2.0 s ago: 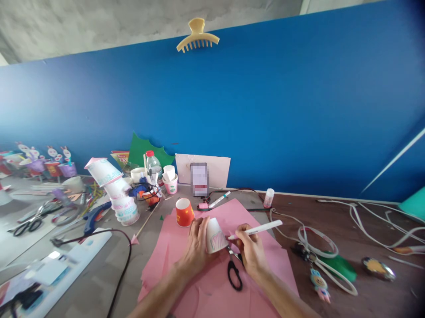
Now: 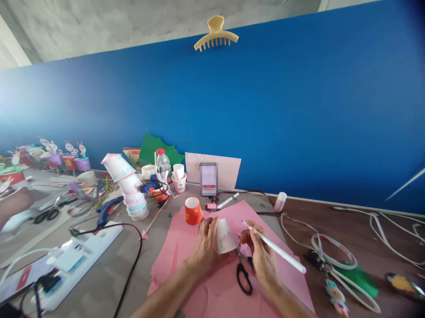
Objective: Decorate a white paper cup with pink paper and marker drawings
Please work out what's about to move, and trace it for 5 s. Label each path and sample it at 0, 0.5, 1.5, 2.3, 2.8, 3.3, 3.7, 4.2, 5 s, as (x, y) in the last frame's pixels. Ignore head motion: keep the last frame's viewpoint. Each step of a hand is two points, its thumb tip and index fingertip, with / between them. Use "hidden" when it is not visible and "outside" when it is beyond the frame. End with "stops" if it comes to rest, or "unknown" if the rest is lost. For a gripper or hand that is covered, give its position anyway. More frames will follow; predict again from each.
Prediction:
white marker with pink tip: (272, 246) (273, 250) (261, 269) (258, 270) (261, 269) (259, 273) (267, 251) (253, 260) (266, 256)
left hand: (233, 249)/(220, 218) (236, 251)/(219, 217) (232, 245)/(220, 217) (231, 246)/(220, 217) (231, 244)/(219, 217) (231, 243)/(219, 217) (228, 239)/(216, 216) (231, 250)/(218, 217) (227, 243)/(218, 218)
right hand: (253, 228)/(247, 224) (250, 234)/(244, 235) (237, 250)/(230, 252) (236, 251)/(229, 250) (238, 250)/(231, 252) (235, 252)/(229, 251) (251, 233)/(245, 224) (239, 239)/(235, 230) (250, 237)/(243, 226)

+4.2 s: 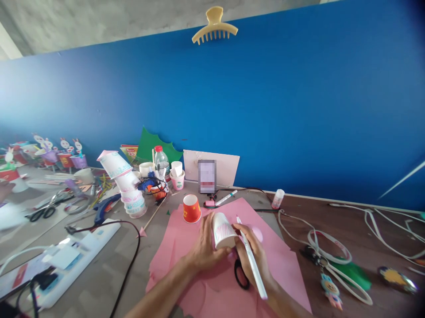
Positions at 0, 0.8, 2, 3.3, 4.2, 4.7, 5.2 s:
white marker with pink tip: (250, 256) (263, 251) (268, 237) (266, 247) (270, 244) stops
left hand: (229, 246)/(216, 214) (225, 239)/(216, 215) (230, 241)/(220, 217) (232, 242)/(224, 219) (233, 244)/(222, 216) (232, 242)/(223, 218) (234, 243)/(225, 219)
right hand: (237, 235)/(232, 226) (248, 233)/(241, 223) (244, 228)/(240, 237) (240, 234)/(235, 236) (244, 231)/(239, 237) stops

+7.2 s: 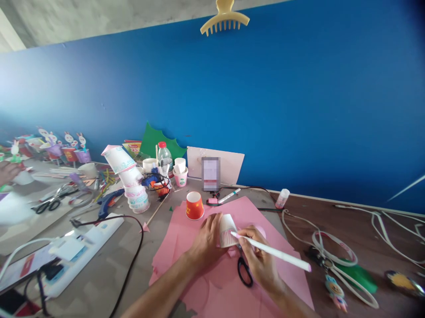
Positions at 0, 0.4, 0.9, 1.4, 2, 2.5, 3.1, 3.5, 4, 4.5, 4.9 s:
white marker with pink tip: (269, 250) (266, 252) (277, 241) (276, 246) (277, 238) (278, 243) (268, 250) (266, 253) (267, 254) (276, 249) (272, 249)
right hand: (243, 236)/(238, 237) (240, 237)/(235, 238) (251, 234)/(248, 244) (249, 234)/(245, 239) (253, 230)/(250, 240) (252, 230)/(248, 239) (241, 237)/(237, 238) (240, 239)/(235, 239) (241, 239)/(237, 241) (248, 238)/(245, 247) (245, 235)/(241, 238)

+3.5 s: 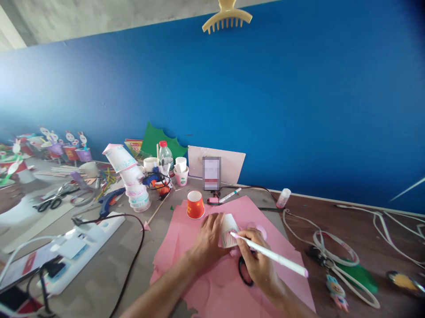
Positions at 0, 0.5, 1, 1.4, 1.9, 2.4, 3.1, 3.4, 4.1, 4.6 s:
white marker with pink tip: (268, 253) (268, 253) (277, 248) (274, 248) (272, 247) (282, 243) (264, 259) (263, 260) (276, 256) (267, 256)
right hand: (241, 238)/(236, 238) (242, 238)/(238, 240) (249, 237)/(246, 246) (246, 234)/(242, 237) (245, 234)/(241, 238) (253, 233)/(250, 241) (237, 243)/(233, 243) (236, 242)/(233, 241) (247, 241)/(244, 251) (241, 240)/(237, 244)

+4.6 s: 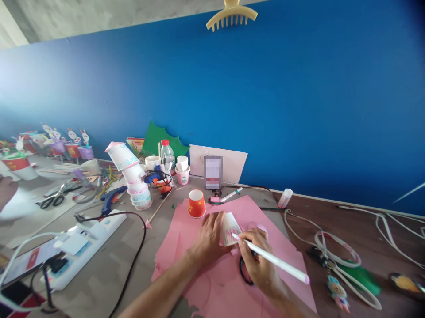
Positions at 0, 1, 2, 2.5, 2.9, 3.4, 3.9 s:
white marker with pink tip: (269, 256) (268, 270) (275, 260) (265, 264) (275, 262) (265, 264) (263, 265)
right hand: (243, 239)/(239, 243) (244, 245)/(238, 246) (250, 241)/(247, 252) (242, 243)/(237, 245) (248, 244)/(246, 254) (242, 243)/(238, 247) (240, 244)/(236, 246)

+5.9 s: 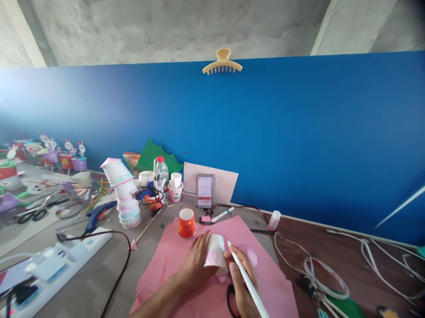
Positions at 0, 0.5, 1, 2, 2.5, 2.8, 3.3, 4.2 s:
white paper cup with pink markings: (215, 252) (215, 253) (216, 254) (217, 255) (217, 253) (218, 252) (231, 249) (217, 243)
left hand: (213, 258)/(212, 234) (213, 259)/(215, 236) (216, 261)/(220, 243) (222, 256)/(212, 231) (216, 263)/(215, 235) (214, 261)/(208, 229) (221, 278)/(215, 228) (212, 241)/(225, 247)
right hand: (234, 262)/(230, 250) (236, 261)/(232, 245) (232, 262)/(232, 245) (224, 261)/(231, 240) (230, 263)/(232, 247) (229, 265)/(231, 245) (233, 259)/(241, 239) (237, 266)/(236, 248)

